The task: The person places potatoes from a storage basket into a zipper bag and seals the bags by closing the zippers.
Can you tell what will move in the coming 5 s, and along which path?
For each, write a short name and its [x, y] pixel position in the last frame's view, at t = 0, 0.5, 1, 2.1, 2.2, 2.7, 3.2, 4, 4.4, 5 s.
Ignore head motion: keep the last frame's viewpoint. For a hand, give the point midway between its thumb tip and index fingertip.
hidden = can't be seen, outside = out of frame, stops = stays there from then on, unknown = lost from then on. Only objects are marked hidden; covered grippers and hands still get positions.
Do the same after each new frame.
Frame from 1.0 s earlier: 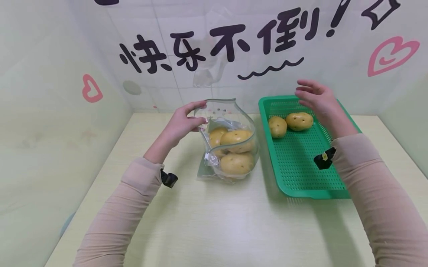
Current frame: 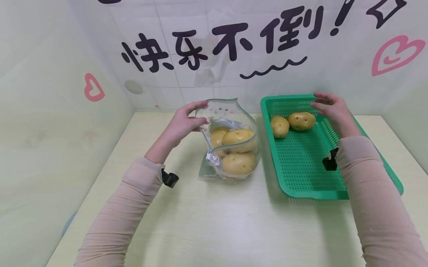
right hand: [304, 97] [303, 103] [304, 111] [305, 119] [306, 119] [306, 122] [304, 122] [300, 123] [298, 122] [300, 119]

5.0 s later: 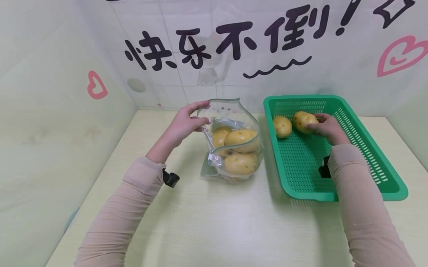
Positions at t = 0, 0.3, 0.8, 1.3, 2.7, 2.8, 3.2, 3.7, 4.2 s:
oblong yellow potato: [306, 122] [310, 118] [310, 109] [308, 98] [258, 89] [255, 91] [247, 101] [240, 108] [226, 126]
right hand: [303, 119] [306, 115] [307, 106] [303, 95] [258, 89] [254, 92] [246, 100] [240, 106] [244, 102]

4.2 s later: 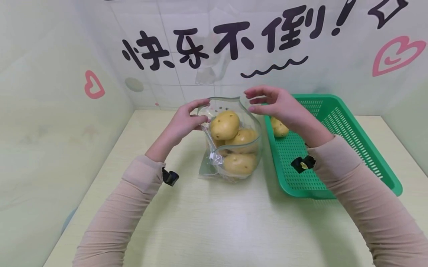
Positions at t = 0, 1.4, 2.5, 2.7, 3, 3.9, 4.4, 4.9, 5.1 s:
right hand: [241, 102] [272, 108] [273, 117] [274, 119] [275, 121] stops

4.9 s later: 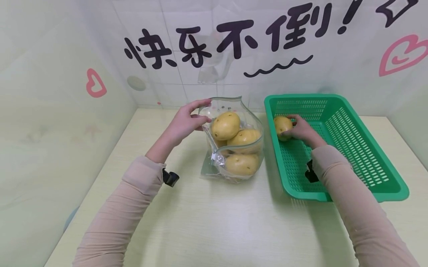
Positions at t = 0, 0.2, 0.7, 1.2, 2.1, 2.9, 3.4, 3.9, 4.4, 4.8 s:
plump yellow potato: [284, 128] [284, 127] [292, 113] [300, 98] [289, 77] [268, 84] [258, 92] [248, 100] [247, 108] [244, 121]
right hand: [278, 125] [279, 123] [288, 110] [296, 94] [285, 74] [266, 82] [256, 90] [247, 98] [245, 107] [245, 111]

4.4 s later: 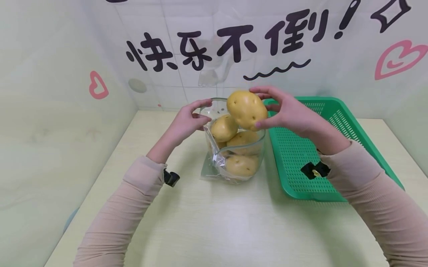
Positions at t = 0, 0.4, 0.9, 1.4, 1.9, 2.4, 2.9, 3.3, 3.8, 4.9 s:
clear zipper bag with potatoes: [233, 140] [233, 141] [235, 141] [234, 141] [235, 141] [235, 141] [233, 140] [235, 139] [235, 140] [229, 133]
oblong yellow potato: [224, 128] [224, 128] [224, 128] [224, 128] [224, 128] [226, 130] [226, 129] [227, 129] [229, 129] [228, 117]
plump yellow potato: [247, 111] [243, 122] [242, 144] [242, 144] [242, 144] [241, 146] [239, 149] [232, 152] [233, 153] [214, 137]
left hand: [205, 110] [205, 110] [207, 109] [207, 109] [207, 109] [208, 109] [208, 110] [207, 110] [204, 126] [198, 106]
right hand: [245, 109] [245, 114] [251, 105] [247, 105] [238, 103] [236, 105] [246, 97] [254, 92] [258, 92] [262, 89]

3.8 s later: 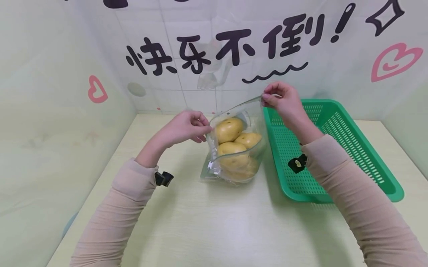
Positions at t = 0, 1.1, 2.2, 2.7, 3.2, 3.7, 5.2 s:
clear zipper bag with potatoes: [235, 142] [228, 135] [227, 130] [225, 118] [227, 116] [230, 118] [229, 122]
oblong yellow potato: [229, 131] [227, 119] [232, 113] [226, 108] [228, 110] [233, 113] [231, 120]
plump yellow potato: [233, 155] [214, 139] [212, 129] [205, 122] [208, 122] [212, 122] [209, 126]
left hand: [204, 129] [198, 109] [184, 116] [172, 89] [176, 84] [180, 85] [182, 88]
right hand: [257, 95] [261, 91] [271, 89] [279, 75] [286, 72] [283, 79] [213, 78]

